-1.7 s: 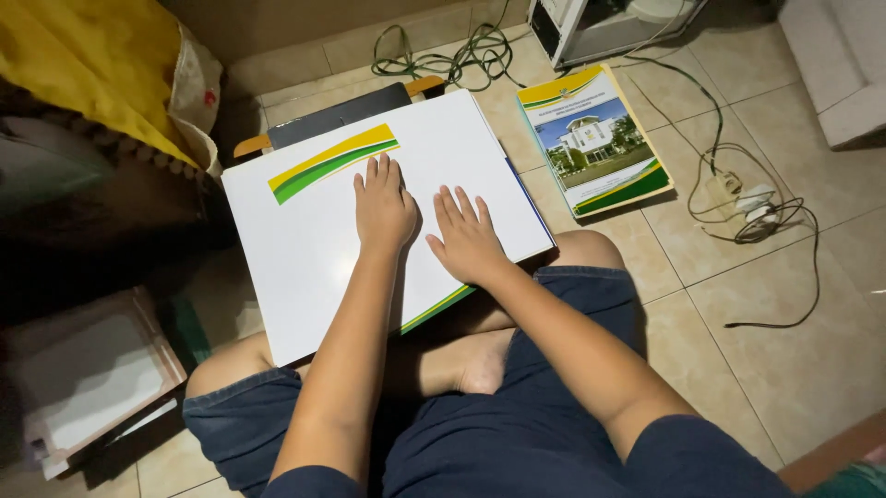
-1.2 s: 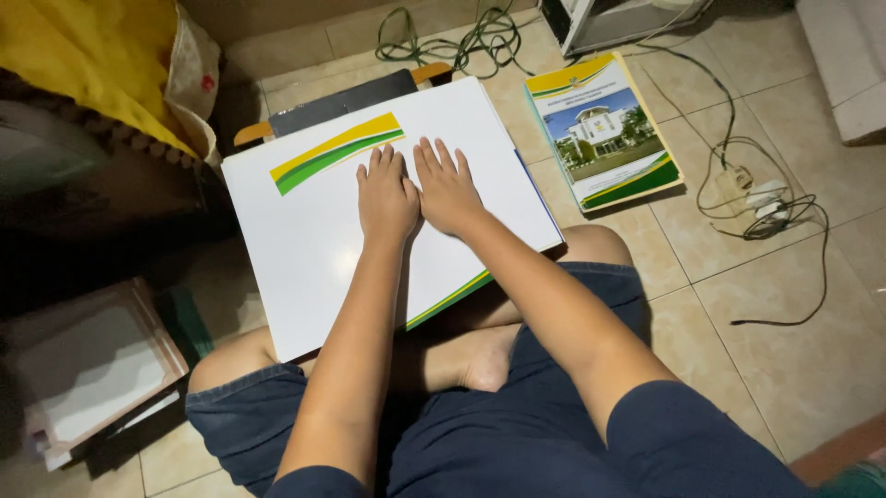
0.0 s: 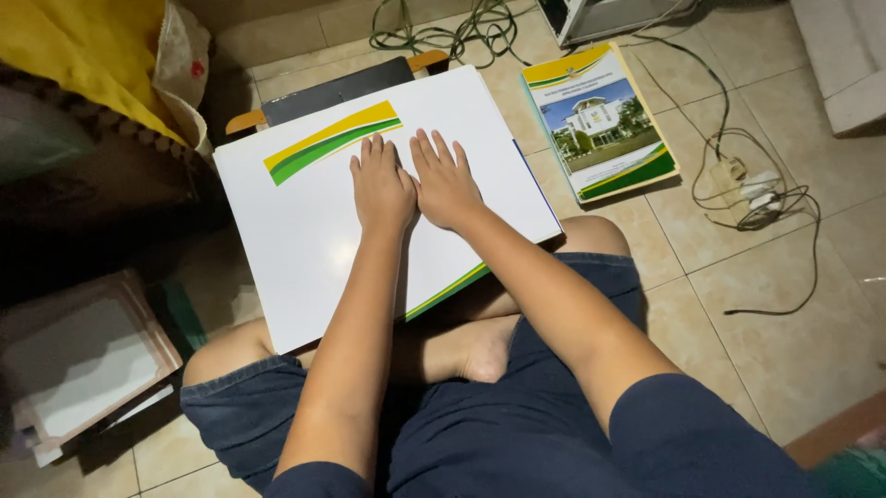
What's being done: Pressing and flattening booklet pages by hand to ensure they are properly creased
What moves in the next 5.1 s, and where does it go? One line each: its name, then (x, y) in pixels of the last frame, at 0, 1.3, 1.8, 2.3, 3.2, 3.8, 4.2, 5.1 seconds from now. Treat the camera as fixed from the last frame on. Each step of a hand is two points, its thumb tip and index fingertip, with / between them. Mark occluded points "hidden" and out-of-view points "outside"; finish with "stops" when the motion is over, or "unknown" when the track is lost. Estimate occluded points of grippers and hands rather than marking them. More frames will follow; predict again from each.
left hand: (397, 169)/(390, 145) (396, 166)/(386, 143) (413, 133)/(389, 108) (428, 171)/(410, 142) (420, 175)/(408, 146) (406, 177)/(395, 146) (404, 173)/(395, 148) (407, 169)/(395, 150)
right hand: (410, 174)/(413, 143) (413, 185)/(414, 152) (440, 236)/(450, 199) (439, 237)/(450, 199) (439, 234)/(449, 195) (428, 217)/(437, 179) (426, 195)/(422, 156) (426, 190)/(422, 154)

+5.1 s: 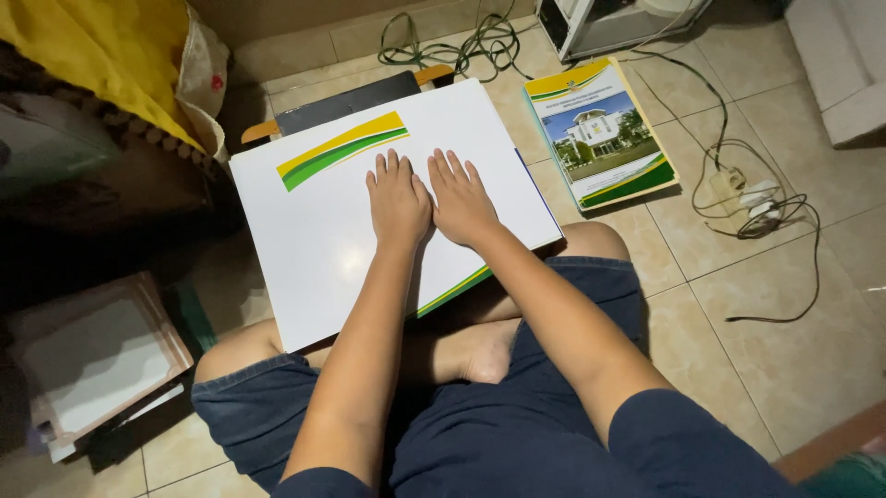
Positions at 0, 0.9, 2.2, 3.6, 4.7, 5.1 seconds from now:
left hand: (415, 177)/(405, 159) (417, 158)/(404, 134) (410, 178)/(404, 150) (415, 170)/(401, 144) stops
right hand: (434, 197)/(430, 162) (434, 231)/(447, 192) (432, 192)/(418, 163) (436, 220)/(441, 185) (431, 178)/(418, 146) (432, 211)/(435, 179)

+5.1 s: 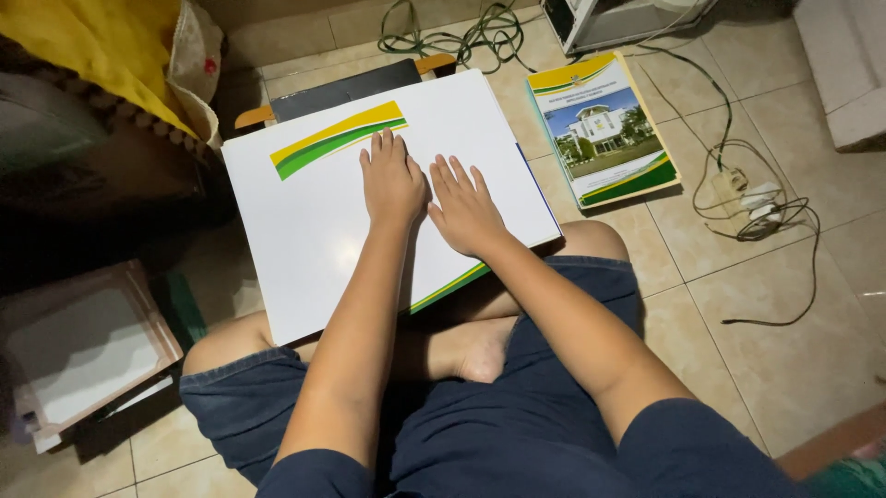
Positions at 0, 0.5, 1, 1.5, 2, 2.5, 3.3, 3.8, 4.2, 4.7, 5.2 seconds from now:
white folder with green and yellow stripes and building photo: (378, 213) (381, 212) (376, 210) (375, 211) (376, 210) (380, 216) (455, 192) (703, 94) (609, 118) (598, 124) (600, 122)
left hand: (410, 159)/(398, 139) (408, 152)/(399, 138) (418, 159)/(397, 132) (416, 135)/(402, 108) (436, 198)/(425, 168) (448, 232)/(436, 200) (469, 411)/(461, 412) (442, 215)/(437, 208) (430, 217)/(418, 199) stops
right hand: (428, 203)/(432, 170) (409, 150)/(407, 118) (445, 226)/(444, 193) (445, 228)/(446, 195) (444, 229)/(446, 194) (481, 265)/(483, 263) (549, 250)/(540, 243) (719, 178)/(733, 165) (605, 164)/(604, 138) (578, 180)/(572, 175) (567, 181)/(576, 173)

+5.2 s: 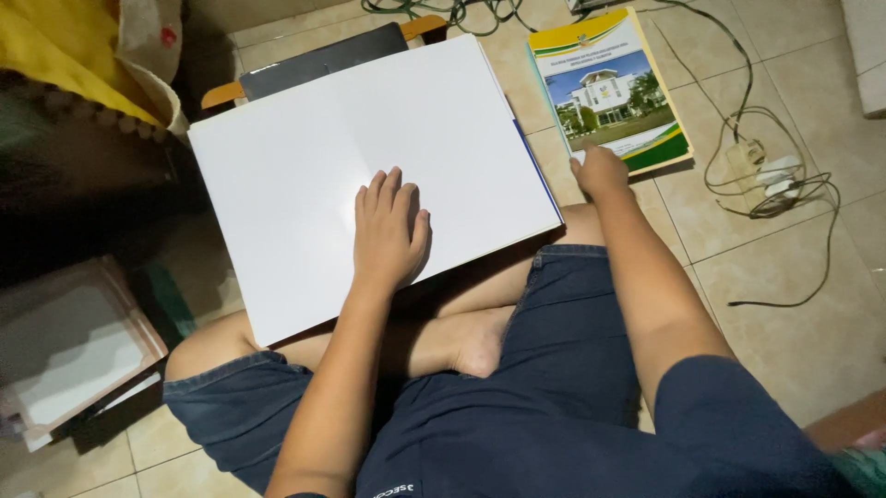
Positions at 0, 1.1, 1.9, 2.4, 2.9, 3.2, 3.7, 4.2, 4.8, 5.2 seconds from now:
white folder with green and yellow stripes: (374, 187) (374, 187) (374, 189) (399, 189) (385, 200) (369, 203) (367, 194) (368, 199) stops
left hand: (426, 211)/(413, 189) (423, 208)/(412, 183) (434, 210)/(419, 175) (396, 222)/(391, 201) (308, 207)/(348, 186) (273, 206)/(271, 189) (428, 159)/(420, 130) (410, 160)/(393, 127) stops
right hand: (572, 160)/(583, 151) (535, 191)/(538, 175) (531, 201)/(542, 167) (580, 182)/(580, 169) (546, 211)/(474, 171) (445, 223)/(440, 187) (441, 222)/(438, 185) (431, 214)/(435, 173) (422, 185)/(426, 146) (417, 168)/(419, 132)

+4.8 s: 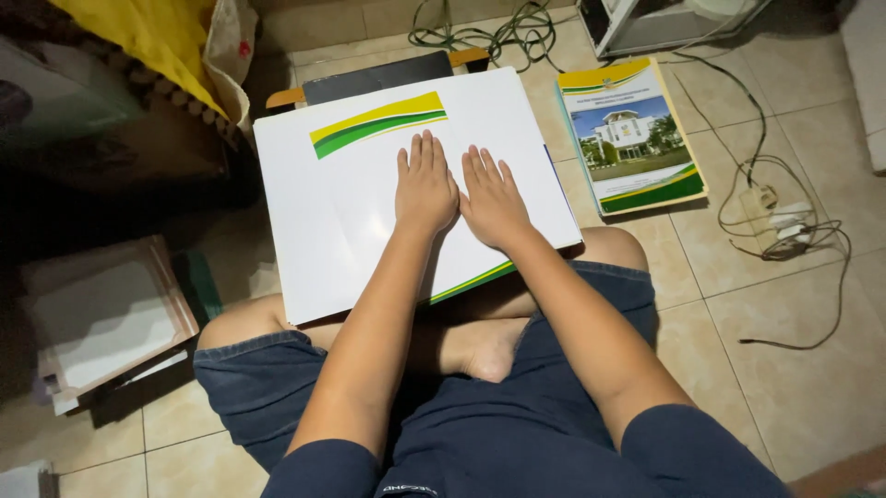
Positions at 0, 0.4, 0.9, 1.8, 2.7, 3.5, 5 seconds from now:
right hand: (459, 191)/(465, 158) (456, 176)/(460, 145) (461, 193)/(466, 161) (448, 165)/(454, 135) (456, 181)/(462, 151) (455, 178)/(451, 147) (440, 143)/(442, 111)

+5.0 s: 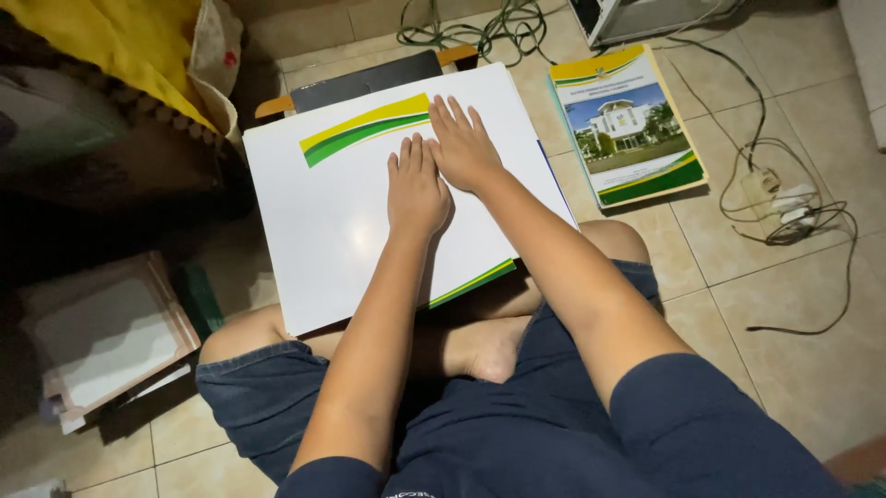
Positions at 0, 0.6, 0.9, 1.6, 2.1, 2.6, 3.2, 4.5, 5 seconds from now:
left hand: (436, 174)/(426, 143) (434, 174)/(423, 138) (436, 172)/(425, 145) (434, 174)/(423, 142) (439, 171)/(426, 141) (462, 177)/(452, 147) (460, 170)/(444, 139) (440, 162)/(428, 136) (442, 168)/(429, 137)
right hand: (429, 142)/(430, 109) (423, 127)/(418, 97) (434, 155)/(428, 124) (451, 188)/(455, 154) (444, 166)/(448, 136) (473, 203)/(471, 169) (472, 205)/(472, 169) (438, 140)/(439, 110) (457, 181)/(457, 149)

